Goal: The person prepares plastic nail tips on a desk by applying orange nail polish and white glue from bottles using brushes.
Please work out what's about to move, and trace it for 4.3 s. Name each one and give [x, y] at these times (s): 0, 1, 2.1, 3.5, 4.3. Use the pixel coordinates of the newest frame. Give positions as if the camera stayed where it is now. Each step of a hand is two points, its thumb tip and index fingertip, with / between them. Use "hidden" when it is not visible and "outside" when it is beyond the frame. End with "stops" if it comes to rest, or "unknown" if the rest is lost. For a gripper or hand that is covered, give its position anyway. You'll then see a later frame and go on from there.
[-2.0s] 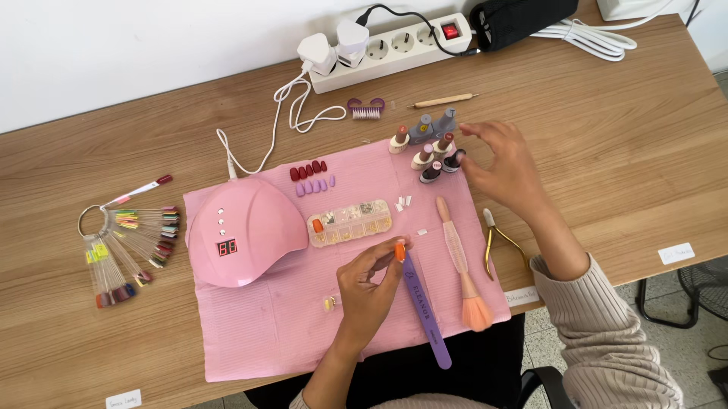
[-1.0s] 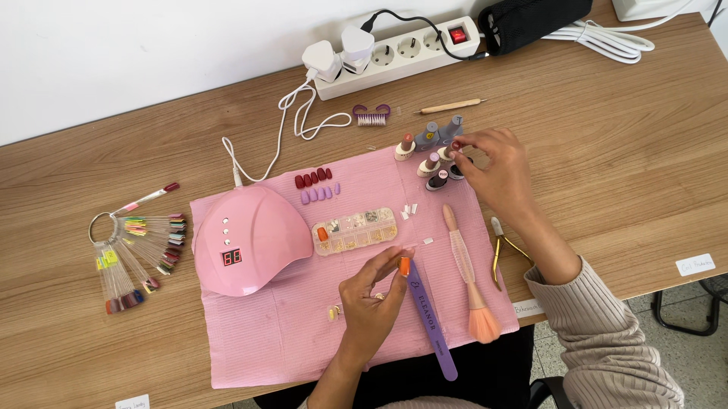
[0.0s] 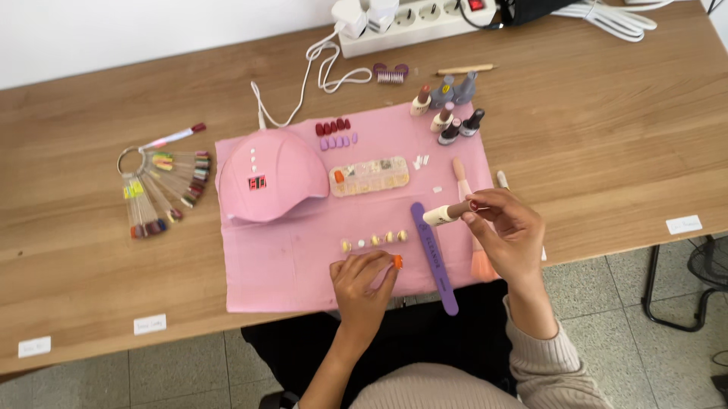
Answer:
orange nail tip on gold stand: [397, 261] hidden [367, 284] [362, 317] [344, 331]
cream bottle of dark red polish: [437, 216] [387, 303] [344, 325] [334, 299] [334, 299]
brown brush cap with dark red top: [461, 209] [407, 294] [352, 310] [340, 294] [340, 294]
left hand: [397, 262]/[394, 260] [401, 325]/[377, 284] [360, 331]/[349, 312] [351, 330]/[344, 312] [351, 327]/[347, 316]
right hand: [466, 213]/[470, 199] [415, 298]/[417, 281] [403, 292]/[394, 280] [362, 315]/[359, 309] [347, 328]/[344, 323]

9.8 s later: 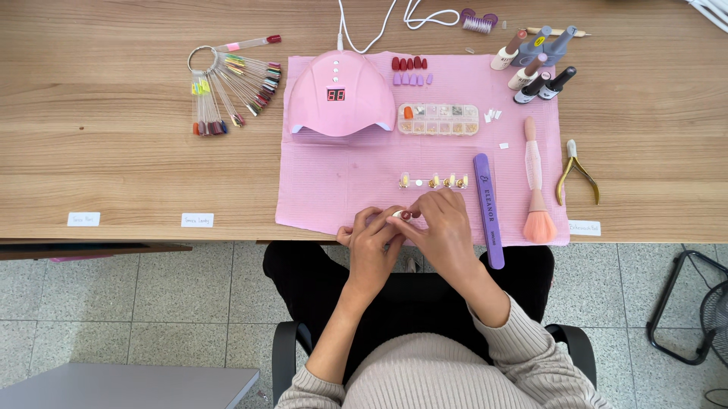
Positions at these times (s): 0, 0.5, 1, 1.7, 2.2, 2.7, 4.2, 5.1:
orange nail tip on gold stand: [409, 229] [410, 229] [410, 230] [412, 228] hidden hidden [458, 184] [467, 177]
cream bottle of dark red polish: [398, 216] [398, 218] [398, 218] [398, 219] [399, 220] [397, 219] [498, 85] [498, 85]
brown brush cap with dark red top: [406, 215] [406, 216] [406, 216] [406, 216] [409, 221] [408, 219] [510, 70] [510, 70]
purple nail file: [488, 211] [488, 211] [488, 211] [488, 211] [488, 211] [488, 211] [497, 206] [506, 204]
left hand: [403, 234]/[407, 232] [402, 232]/[405, 234] [404, 234]/[407, 233] [405, 232]/[408, 231] [405, 235]/[409, 232] [406, 232]/[408, 233] [456, 183]/[460, 179] [467, 177]/[468, 173]
right hand: [393, 215]/[410, 213] [393, 227]/[406, 209] [402, 231]/[405, 207] [398, 227]/[409, 208] [398, 227]/[404, 216] [402, 223]/[398, 215] [484, 193]/[497, 177] [495, 186]/[508, 172]

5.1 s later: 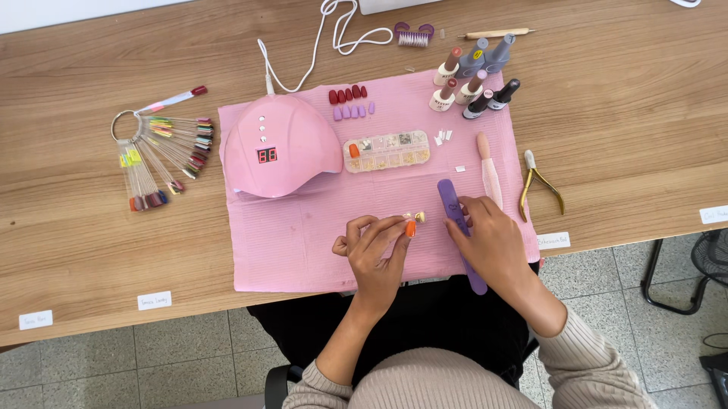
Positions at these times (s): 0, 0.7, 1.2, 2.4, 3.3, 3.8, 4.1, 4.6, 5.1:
orange nail tip on gold stand: [411, 228] [346, 159] [336, 156] [336, 156] [345, 157] [380, 163] [408, 161] [413, 213] [383, 253]
cream bottle of lilac polish: [466, 93] [466, 93] [466, 93] [466, 93] [466, 93] [466, 93] [465, 85] [480, 83] [403, 241]
brown brush cap with lilac top: [478, 80] [478, 80] [478, 80] [478, 80] [478, 80] [478, 80] [478, 69] [511, 73] [425, 241]
lilac nail tip: [354, 112] [354, 112] [350, 119] [355, 98] stops
left hand: [411, 228]/[410, 225] [347, 161]/[344, 157] [337, 154]/[336, 151] [339, 155]/[336, 150] [345, 155]/[346, 152] [379, 160]/[381, 159] [409, 158]/[411, 159] [409, 212]/[412, 212] [382, 256]/[381, 252]
right hand: [448, 218]/[460, 201] [374, 113]/[371, 103] [350, 127]/[339, 108] [357, 101]/[355, 86] [359, 98]/[355, 78] [475, 68]/[490, 58] [474, 67]/[483, 64] [511, 63]/[526, 62] [423, 245]/[426, 239]

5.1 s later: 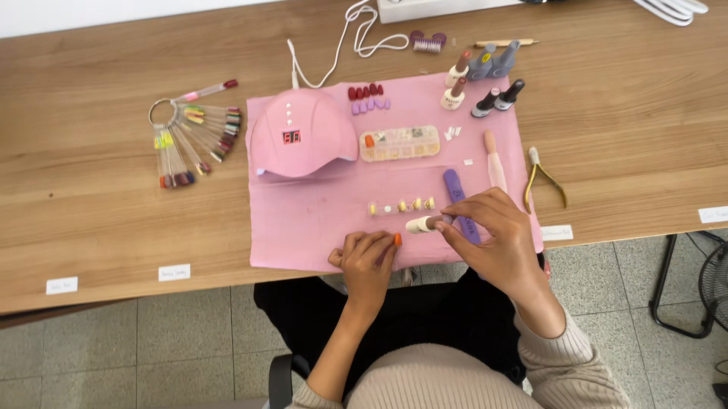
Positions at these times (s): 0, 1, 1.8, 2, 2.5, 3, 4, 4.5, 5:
orange nail tip on gold stand: [397, 240] [392, 253] [392, 253] [392, 253] [394, 249] [397, 252] [347, 281] [370, 287] [369, 282]
cream bottle of lilac polish: [417, 226] [405, 272] [414, 313] [393, 294] [365, 250] [362, 250] [354, 256] [354, 251] [356, 246]
brown brush cap with lilac top: [439, 222] [417, 266] [431, 299] [402, 291] [373, 246] [367, 247] [359, 250] stops
left hand: [395, 244]/[395, 238] [417, 278]/[412, 263] [427, 320]/[423, 302] [407, 309]/[404, 288] [376, 257]/[366, 240] [376, 260]/[363, 239] [355, 281]/[350, 272] [368, 285]/[369, 282] [366, 282]/[368, 281]
right hand: [438, 220]/[441, 214] [416, 264]/[416, 257] [414, 285]/[440, 300] [411, 298]/[397, 279] [398, 255]/[398, 244] [400, 256]/[400, 247] [357, 283]/[350, 279] [353, 252]/[362, 245] [355, 257]/[355, 234]

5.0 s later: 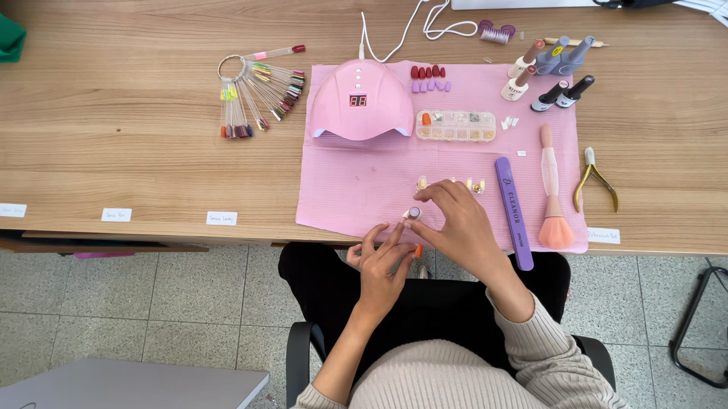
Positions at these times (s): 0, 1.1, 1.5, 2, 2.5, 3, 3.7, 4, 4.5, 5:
brown brush cap with lilac top: [414, 212] [417, 212] [425, 205] [429, 206] [425, 211] [429, 210] [420, 208] [426, 207] [425, 211] [432, 213]

